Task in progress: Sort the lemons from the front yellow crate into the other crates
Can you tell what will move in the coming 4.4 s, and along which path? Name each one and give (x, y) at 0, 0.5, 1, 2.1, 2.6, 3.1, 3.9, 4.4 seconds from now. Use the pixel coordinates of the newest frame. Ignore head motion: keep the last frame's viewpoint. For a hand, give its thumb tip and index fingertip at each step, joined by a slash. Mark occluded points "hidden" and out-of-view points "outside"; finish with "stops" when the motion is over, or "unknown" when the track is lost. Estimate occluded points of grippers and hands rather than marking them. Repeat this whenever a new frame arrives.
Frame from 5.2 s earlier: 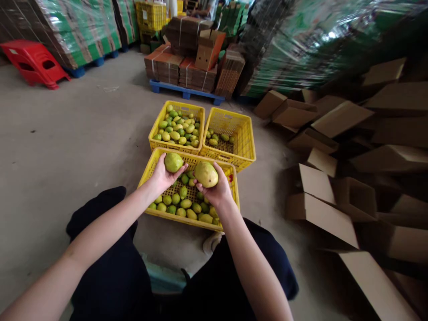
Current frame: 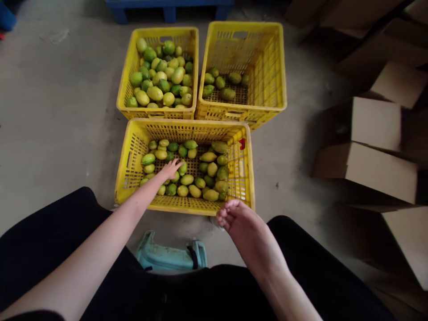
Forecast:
ridged yellow-green lemon: (183, 168) (178, 167) (136, 164) (112, 166) (95, 172) (103, 173) (145, 172) (119, 171)
oval yellow-green lemon: hidden hidden hidden hidden hidden hidden (222, 173) (180, 164)
left hand: (174, 178)/(183, 165) (183, 173)/(179, 168) (133, 145)/(159, 161) (119, 148)/(133, 150) (103, 148)/(118, 156) (111, 153)/(122, 156) (167, 187)/(155, 142) (149, 179)/(130, 141)

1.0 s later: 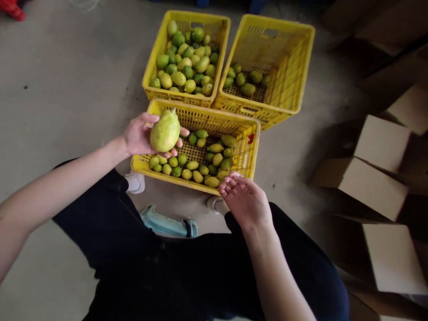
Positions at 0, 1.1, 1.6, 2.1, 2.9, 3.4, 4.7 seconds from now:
ridged yellow-green lemon: (165, 132) (143, 132) (133, 132) (136, 136) (183, 131) (170, 123) (174, 125)
oval yellow-green lemon: hidden hidden hidden hidden (240, 142) (211, 129) (197, 132)
left hand: (164, 117)/(180, 136) (148, 120)/(160, 123) (139, 115)/(150, 124) (141, 122)/(152, 125) (195, 147)/(188, 114) (182, 139)/(176, 106) (170, 116)/(172, 114)

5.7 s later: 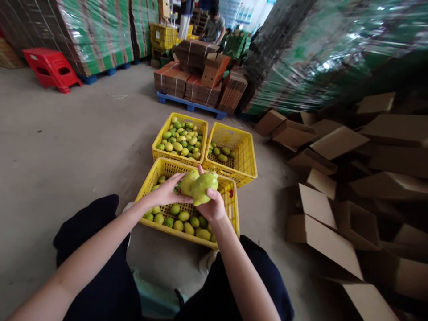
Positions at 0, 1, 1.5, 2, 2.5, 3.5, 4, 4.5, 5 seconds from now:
ridged yellow-green lemon: (204, 187) (196, 178) (199, 179) (211, 184) (212, 186) (211, 184) (207, 181) (207, 188) (209, 197)
oval yellow-green lemon: (189, 182) (177, 176) (180, 176) (191, 181) (190, 183) (189, 173) (186, 174) (180, 180) (187, 191)
left hand: (191, 199)/(191, 175) (180, 191)/(180, 170) (189, 190)/(185, 167) (195, 191)/(196, 170) (198, 193)/(197, 173) (198, 179)/(193, 168) (182, 164)/(189, 163) (179, 170)/(187, 170) (187, 177)/(196, 185)
right hand: (204, 186)/(193, 167) (184, 180)/(192, 173) (192, 182)/(200, 173) (202, 193)/(214, 175) (205, 193)/(214, 178) (210, 178)/(206, 178) (214, 175)/(210, 171) (214, 171)/(205, 175) (213, 186)/(200, 189)

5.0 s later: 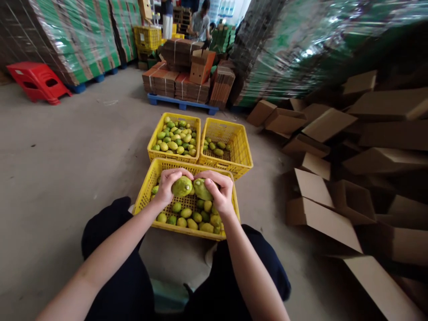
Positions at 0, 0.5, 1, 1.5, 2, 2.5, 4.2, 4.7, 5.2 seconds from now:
ridged yellow-green lemon: (203, 188) (206, 174) (208, 170) (200, 173) (234, 183) (230, 191) (221, 153) (226, 151) (226, 151)
oval yellow-green lemon: (182, 186) (175, 170) (176, 163) (183, 171) (176, 204) hidden hidden hidden hidden
left hand: (181, 172)/(190, 179) (171, 165)/(180, 162) (171, 153)/(174, 142) (182, 158)/(186, 154) (181, 196)/(182, 196) unknown
right hand: (205, 178)/(194, 182) (210, 166)/(201, 159) (219, 157)/(213, 151) (208, 163)/(204, 159) (248, 184)/(244, 177) (250, 193)/(248, 191) (222, 156)/(220, 157) (231, 180)/(231, 176) (231, 181)/(229, 182)

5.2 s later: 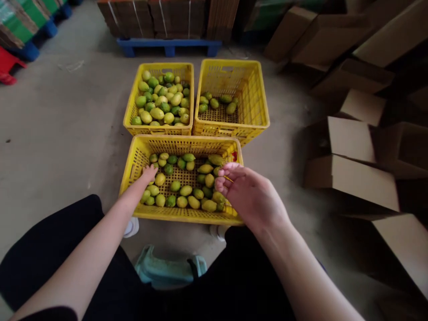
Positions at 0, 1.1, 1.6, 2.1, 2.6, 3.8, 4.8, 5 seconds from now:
large green and pale lemon: (152, 168) (212, 193) (211, 186) (213, 188) (200, 181) (185, 193) (140, 227) (145, 232)
yellow lemon: (160, 179) (160, 179) (161, 181) (177, 173) (166, 179) (159, 170) (158, 166) (155, 166)
left hand: (154, 179)/(157, 170) (162, 180)/(165, 179) (168, 191)/(171, 181) (186, 163)/(185, 174) (171, 191)/(174, 173) (165, 183)/(154, 156) (149, 173)/(145, 144) (156, 172)/(144, 140)
right hand: (229, 167)/(227, 168) (199, 202)/(212, 181) (201, 199)/(207, 181) (204, 197)/(210, 181) (188, 188)/(203, 170) (171, 195)/(194, 175) (146, 242)/(120, 190) (154, 242)/(125, 202)

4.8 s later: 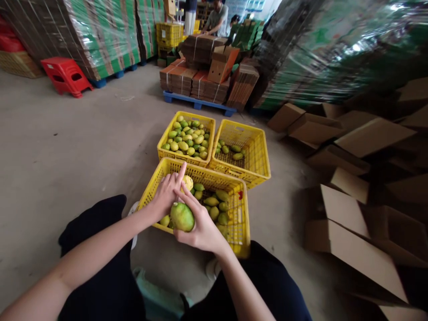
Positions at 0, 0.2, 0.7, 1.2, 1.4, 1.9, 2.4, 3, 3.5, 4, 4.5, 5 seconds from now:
large green and pale lemon: (182, 217) (188, 220) (190, 225) (184, 226) (184, 231) (217, 199) (218, 196) (207, 197) (212, 203) (208, 205) (209, 196) (190, 188)
yellow lemon: (187, 183) (185, 182) (186, 183) (186, 182) (183, 186) (190, 184) (195, 187) (188, 190) (180, 187) (178, 188) (178, 192) (179, 201)
left hand: (183, 186)/(186, 165) (187, 187)/(186, 162) (188, 190)/(186, 166) (188, 189)/(186, 167) (184, 189)/(185, 171) (198, 196)/(195, 174) (198, 190)/(198, 175) (185, 180)/(193, 184) (179, 171)/(190, 175) (181, 170)/(183, 175) (180, 178)/(186, 178) (183, 178)/(196, 180)
right hand: (177, 234)/(171, 189) (184, 234)/(174, 198) (183, 242)/(172, 210) (181, 242)/(170, 210) (183, 245)/(170, 216) (203, 202)/(213, 184) (215, 193)/(216, 188) (212, 188)/(206, 188) (221, 186)/(210, 190) (216, 186)/(206, 191) (217, 184)/(211, 182) (165, 207)/(179, 189)

